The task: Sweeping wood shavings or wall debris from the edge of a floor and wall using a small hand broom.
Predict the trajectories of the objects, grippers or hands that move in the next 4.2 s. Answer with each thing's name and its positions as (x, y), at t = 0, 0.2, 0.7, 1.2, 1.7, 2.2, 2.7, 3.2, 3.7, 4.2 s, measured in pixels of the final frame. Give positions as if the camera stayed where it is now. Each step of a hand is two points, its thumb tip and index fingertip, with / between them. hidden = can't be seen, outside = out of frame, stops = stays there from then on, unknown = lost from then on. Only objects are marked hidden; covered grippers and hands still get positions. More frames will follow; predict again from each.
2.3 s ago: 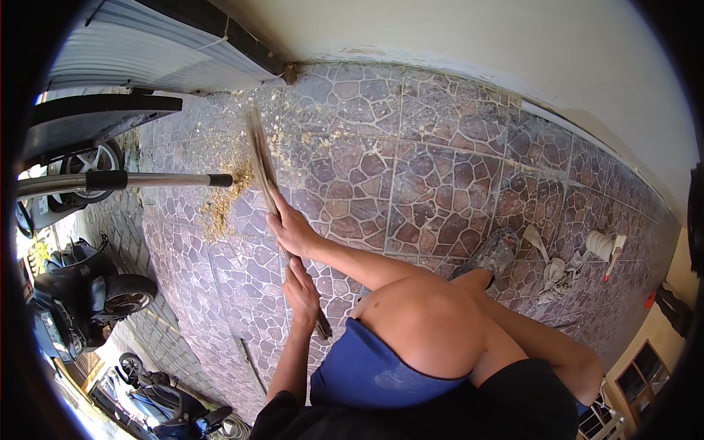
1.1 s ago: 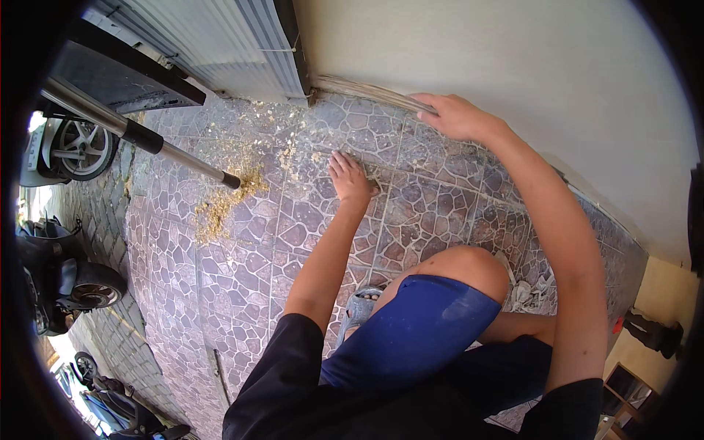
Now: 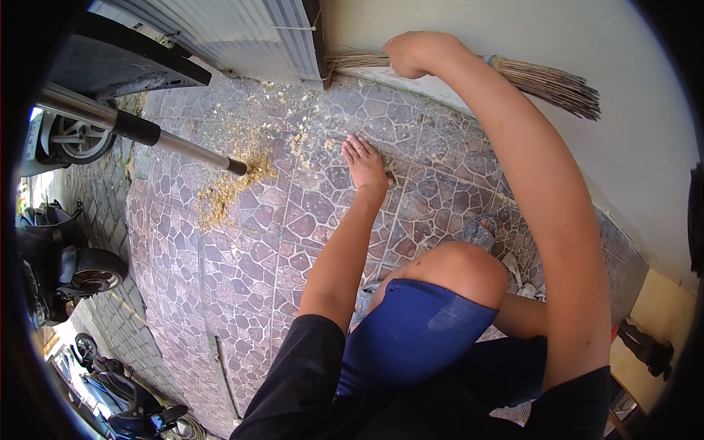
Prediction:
stick hand broom: (462, 66) (497, 74) (485, 92) (464, 88) (437, 35) (464, 64) (479, 136) (404, 197) (391, 196) (355, 226)
right hand: (416, 58)/(407, 58) (452, 76)/(450, 79) (440, 86)/(417, 71) (408, 81)/(397, 74) (417, 56)/(417, 58) (417, 62)/(398, 61) (440, 129)/(431, 109) (395, 200)/(387, 173) (384, 198)/(382, 175) (355, 221)/(349, 191)

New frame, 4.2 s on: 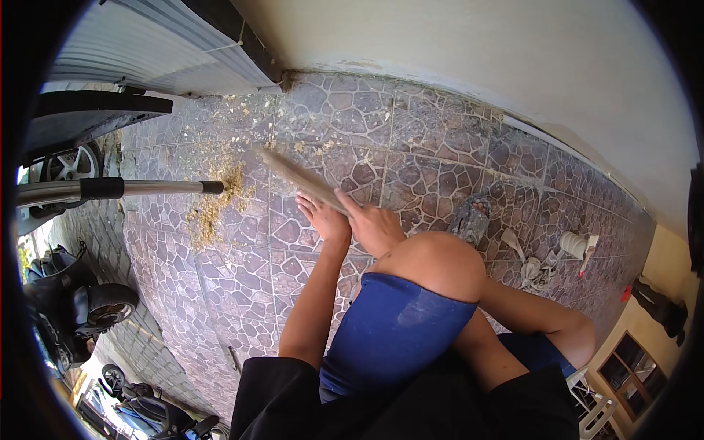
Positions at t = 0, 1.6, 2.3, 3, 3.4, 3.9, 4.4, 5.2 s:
stick hand broom: (361, 218) (450, 210) (406, 200) (398, 203) (441, 189) (449, 190) (438, 176) (416, 172)
left hand: (338, 202)/(308, 186) (357, 240)/(316, 211) stops
right hand: (361, 213)/(353, 184) (439, 203)/(462, 185) (396, 208)/(404, 182) (398, 208)/(412, 181) (437, 185)/(453, 168) (449, 184)/(464, 174) (462, 161)/(466, 162) (420, 153)/(422, 158)

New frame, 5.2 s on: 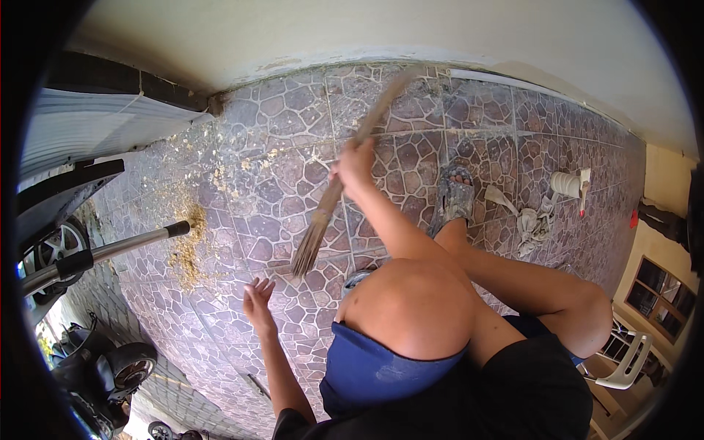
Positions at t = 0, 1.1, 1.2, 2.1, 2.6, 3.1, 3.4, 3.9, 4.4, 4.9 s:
stick hand broom: (348, 163) (235, 279) (270, 248) (341, 198) (247, 272) (226, 269) (352, 235) (233, 247) (226, 207) (364, 158)
left hand: (247, 285)/(257, 276) (278, 335)/(277, 346) (287, 325)/(281, 335) (319, 283)/(304, 286) (275, 337)/(270, 348) (260, 329)/(257, 340) (319, 309)/(307, 311) (252, 319)/(246, 329) (256, 284)/(248, 296) (339, 226)/(320, 231)
right hand: (344, 142)/(348, 146) (262, 279)/(264, 265) (293, 243)/(297, 242) (431, 160)/(415, 166) (433, 155)/(416, 161) (452, 139)/(434, 144) (439, 151)/(420, 157) (484, 154)/(461, 162) (507, 148)/(486, 159) (428, 156)/(432, 163)

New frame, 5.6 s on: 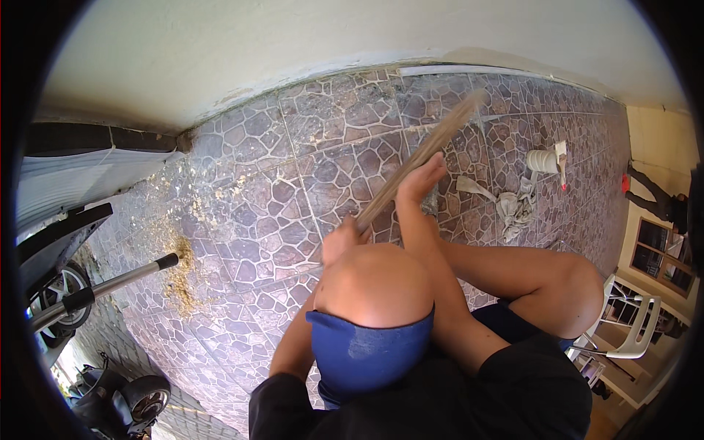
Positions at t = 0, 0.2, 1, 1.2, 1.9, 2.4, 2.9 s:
stick hand broom: (400, 178) (426, 157) (341, 188) (310, 189) (246, 265) (149, 131) (119, 221)
left hand: (366, 231)/(350, 231) (414, 181)/(395, 178) (321, 262)/(307, 269) (316, 255)/(308, 266) (219, 332)/(215, 341) (125, 226)/(82, 247) (130, 216)/(119, 220)
right hand: (439, 152)/(438, 152) (446, 129)/(455, 131) (332, 199)/(354, 168) (306, 196)/(314, 163) (260, 257)/(236, 246) (184, 194)/(194, 190) (208, 244)/(191, 196)

